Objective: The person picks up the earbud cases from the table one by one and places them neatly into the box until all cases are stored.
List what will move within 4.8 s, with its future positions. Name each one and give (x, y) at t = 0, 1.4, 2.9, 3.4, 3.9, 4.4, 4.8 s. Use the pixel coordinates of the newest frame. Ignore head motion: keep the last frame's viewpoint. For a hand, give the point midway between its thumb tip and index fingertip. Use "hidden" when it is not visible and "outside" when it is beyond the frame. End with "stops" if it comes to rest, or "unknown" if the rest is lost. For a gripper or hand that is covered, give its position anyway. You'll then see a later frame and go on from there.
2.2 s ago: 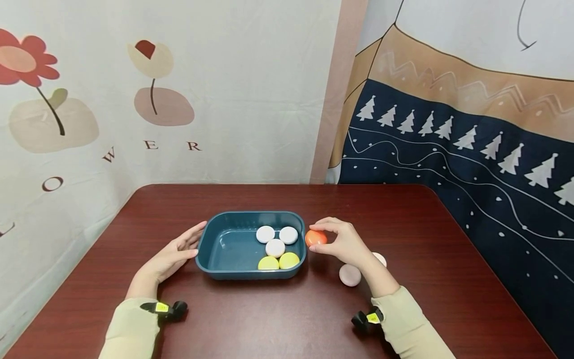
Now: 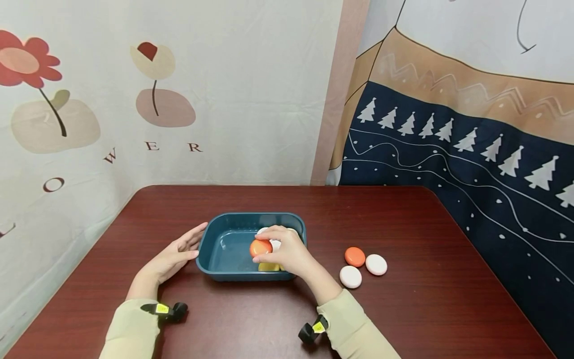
orange earbud case: (261, 249) (246, 237) stops
right hand: (246, 249) (239, 254) (255, 245) (269, 245) (281, 245) (295, 246) (309, 245)

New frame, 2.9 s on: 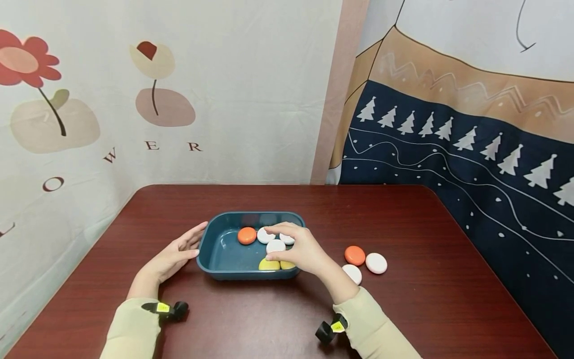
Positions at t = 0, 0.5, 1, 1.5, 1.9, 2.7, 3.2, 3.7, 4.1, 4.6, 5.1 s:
right hand: (255, 244) (270, 244) (281, 244) (295, 245) (309, 244) (332, 244) (341, 244) (344, 249) (344, 254) stops

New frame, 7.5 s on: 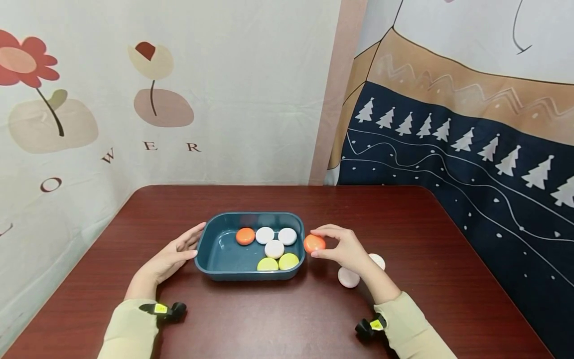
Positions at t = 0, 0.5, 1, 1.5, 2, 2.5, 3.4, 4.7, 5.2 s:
orange earbud case: (315, 244) (296, 245) (276, 247) (263, 250) (252, 253) (244, 254) (245, 265) stops
right hand: (303, 244) (284, 245) (265, 246) (250, 250) (238, 252) (232, 253) (232, 254) (238, 249) (244, 247)

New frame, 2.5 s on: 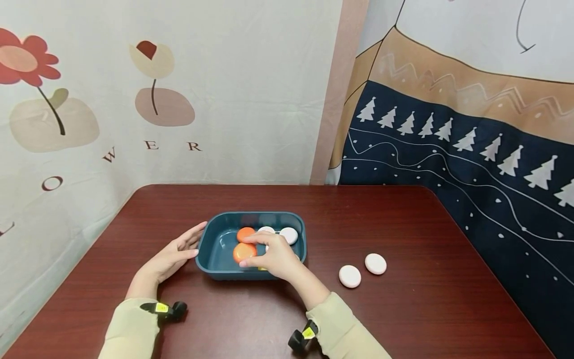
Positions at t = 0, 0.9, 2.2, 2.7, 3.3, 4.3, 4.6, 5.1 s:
right hand: (233, 253) (232, 253) (239, 249) (245, 247) (261, 247) (292, 249) (304, 251) (322, 257)

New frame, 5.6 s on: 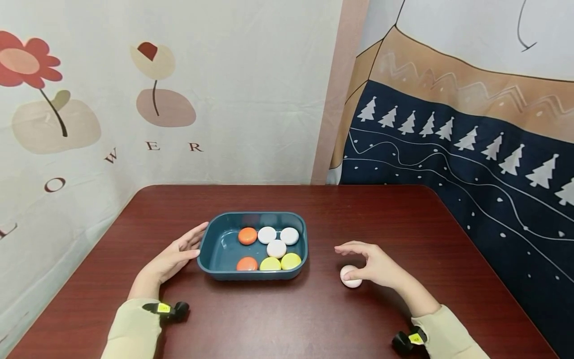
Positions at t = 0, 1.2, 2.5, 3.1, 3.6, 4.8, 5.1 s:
white earbud case: (351, 276) (351, 276) (350, 269) (345, 260) (336, 253) (312, 240) (305, 240)
right hand: (332, 263) (339, 277) (338, 270) (332, 260) (323, 252) (298, 240) (291, 240)

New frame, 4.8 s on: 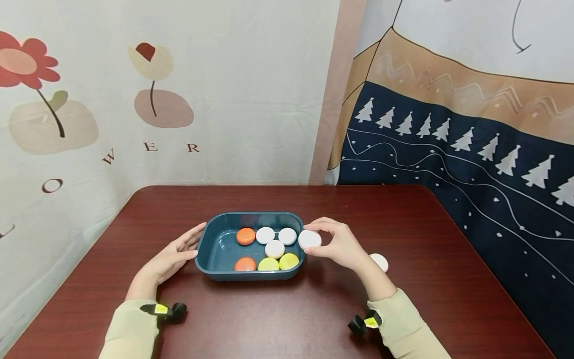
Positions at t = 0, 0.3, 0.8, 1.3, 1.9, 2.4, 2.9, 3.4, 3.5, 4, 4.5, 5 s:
white earbud case: (309, 240) (303, 240) (289, 239) (276, 240) (263, 240) (258, 241) (254, 239) (253, 239) (253, 239) (254, 251) stops
right hand: (296, 240) (289, 240) (275, 239) (262, 240) (249, 241) (244, 239) (240, 239) (238, 238) (238, 238) (238, 237) (238, 236) (246, 233)

